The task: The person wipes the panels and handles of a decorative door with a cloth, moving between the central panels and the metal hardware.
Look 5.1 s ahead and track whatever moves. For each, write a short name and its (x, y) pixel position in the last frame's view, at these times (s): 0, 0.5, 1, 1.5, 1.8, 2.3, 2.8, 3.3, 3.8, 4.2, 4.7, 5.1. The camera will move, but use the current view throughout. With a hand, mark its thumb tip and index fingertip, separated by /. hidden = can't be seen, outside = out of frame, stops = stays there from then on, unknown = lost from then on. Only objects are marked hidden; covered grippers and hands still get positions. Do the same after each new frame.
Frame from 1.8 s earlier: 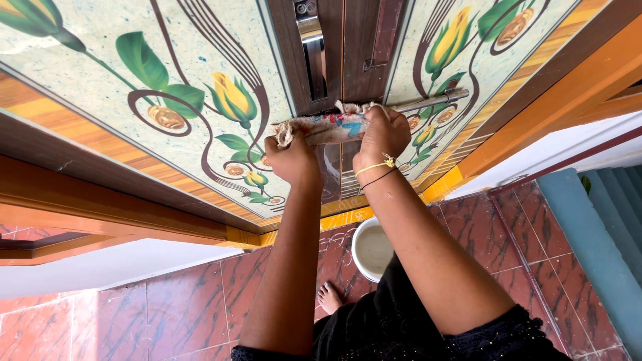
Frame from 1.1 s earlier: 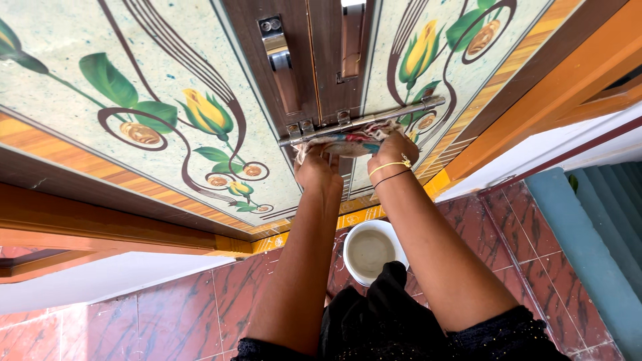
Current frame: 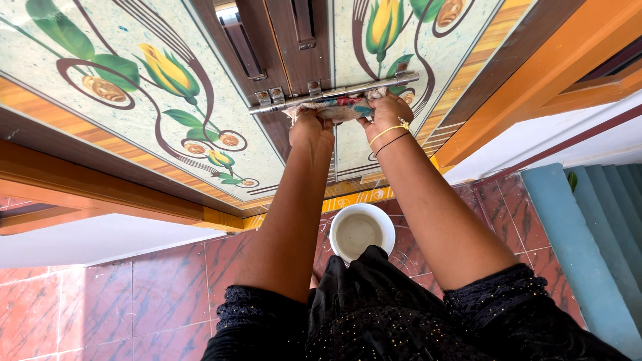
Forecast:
white cloth with red and blue floral print: (339, 107) (364, 102) (447, 73) (495, 58) (494, 58) (447, 78) (386, 96) (349, 108) (330, 115) (318, 122) (295, 121) (245, 124)
left hand: (308, 109)/(307, 108) (341, 109)/(335, 111) (411, 81)/(408, 78) (451, 72)/(449, 72) (446, 69)/(446, 72) (403, 87)/(393, 99) (344, 105)/(346, 107) (320, 122)/(325, 120) (289, 124)/(295, 122) (279, 126)/(286, 122) (244, 127)/(252, 123) (189, 133)/(199, 127)
right hand: (373, 101)/(380, 89) (406, 92)/(410, 79) (494, 63)/(502, 54) (538, 58)/(556, 54) (531, 42)/(549, 40) (478, 67)/(495, 68) (416, 85)/(421, 83) (369, 101)/(370, 95) (356, 114)/(361, 107) (353, 120)/(354, 113) (317, 121)/(322, 117) (265, 121)/(269, 118)

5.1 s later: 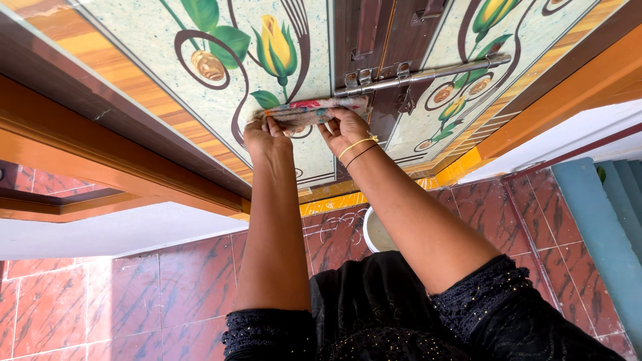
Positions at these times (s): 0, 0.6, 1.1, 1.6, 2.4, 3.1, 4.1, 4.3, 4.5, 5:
white cloth with red and blue floral print: (309, 110) (246, 121) (234, 124) (293, 120) (360, 120) (425, 108) (523, 67) (520, 68) (514, 68) (437, 100)
left hand: (252, 119)/(260, 114) (198, 129)/(203, 127) (187, 134)/(196, 128) (245, 128)/(250, 125) (318, 117)/(323, 118) (382, 118)/(388, 114) (476, 75)/(476, 73) (471, 76)/(471, 75) (458, 84)/(458, 83) (395, 111)/(398, 111)
right hand: (332, 107)/(335, 104) (275, 118)/(280, 114) (268, 123)/(274, 119) (322, 119)/(326, 116) (398, 121)/(401, 110) (462, 99)/(467, 89) (562, 64)/(563, 59) (556, 55)/(558, 52) (547, 52)/(562, 50) (465, 89)/(478, 89)

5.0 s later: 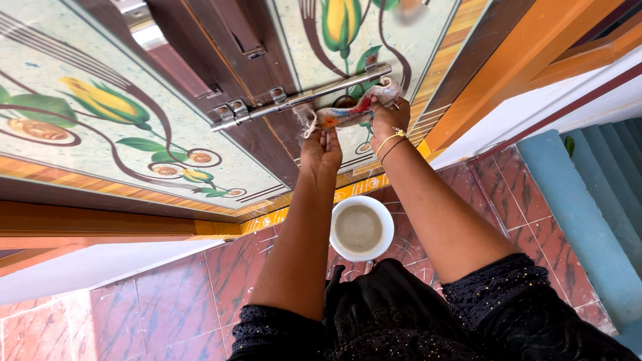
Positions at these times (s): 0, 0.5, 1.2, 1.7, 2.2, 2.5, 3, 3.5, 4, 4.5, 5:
white cloth with red and blue floral print: (351, 110) (304, 137) (233, 157) (213, 161) (159, 178) (111, 187) (117, 187) (132, 185) (194, 168) (264, 146) (327, 129)
left hand: (313, 126)/(318, 124) (274, 151)/(277, 146) (201, 171)/(208, 169) (167, 179)/(187, 178) (122, 200)/(133, 191) (73, 213)/(82, 204) (84, 209)/(94, 201) (101, 206)/(110, 199) (166, 187)/(173, 182) (235, 161)/(240, 157) (296, 145)/(298, 142)
right hand: (372, 98)/(387, 96) (328, 130)/(333, 125) (251, 148)/(263, 146) (236, 153)/(244, 150) (182, 174)/(181, 167) (130, 187)/(133, 182) (130, 186)/(134, 183) (147, 181)/(151, 179) (212, 165)/(214, 162) (285, 141)/(285, 138) (355, 121)/(356, 120)

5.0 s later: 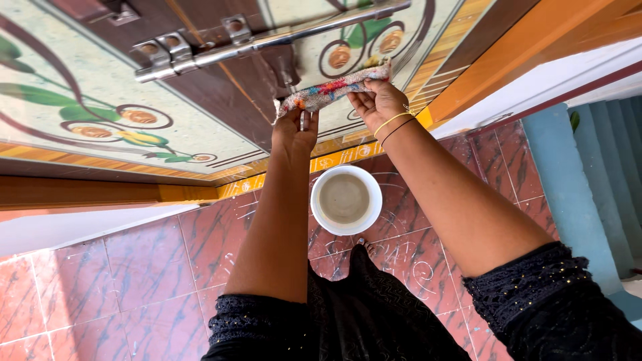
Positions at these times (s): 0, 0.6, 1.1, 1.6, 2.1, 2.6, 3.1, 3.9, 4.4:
white cloth with red and blue floral print: (333, 89) (440, 50) outside outside outside hidden hidden hidden hidden
left hand: (294, 107)/(297, 104) (391, 72)/(392, 67) (456, 17)/(455, 13) outside outside unknown
right hand: (368, 80)/(368, 79) (483, 38)/(478, 39) outside outside outside unknown

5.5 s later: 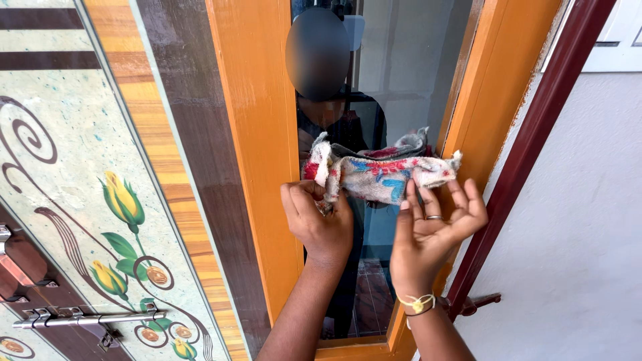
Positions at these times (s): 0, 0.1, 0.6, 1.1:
left hand: (334, 188)/(321, 190) (338, 185)/(330, 188) (349, 205)/(366, 175) (338, 195)/(349, 183)
right hand: (406, 202)/(455, 186) (395, 198)/(426, 188) (390, 203)/(401, 176) (404, 188)/(403, 177)

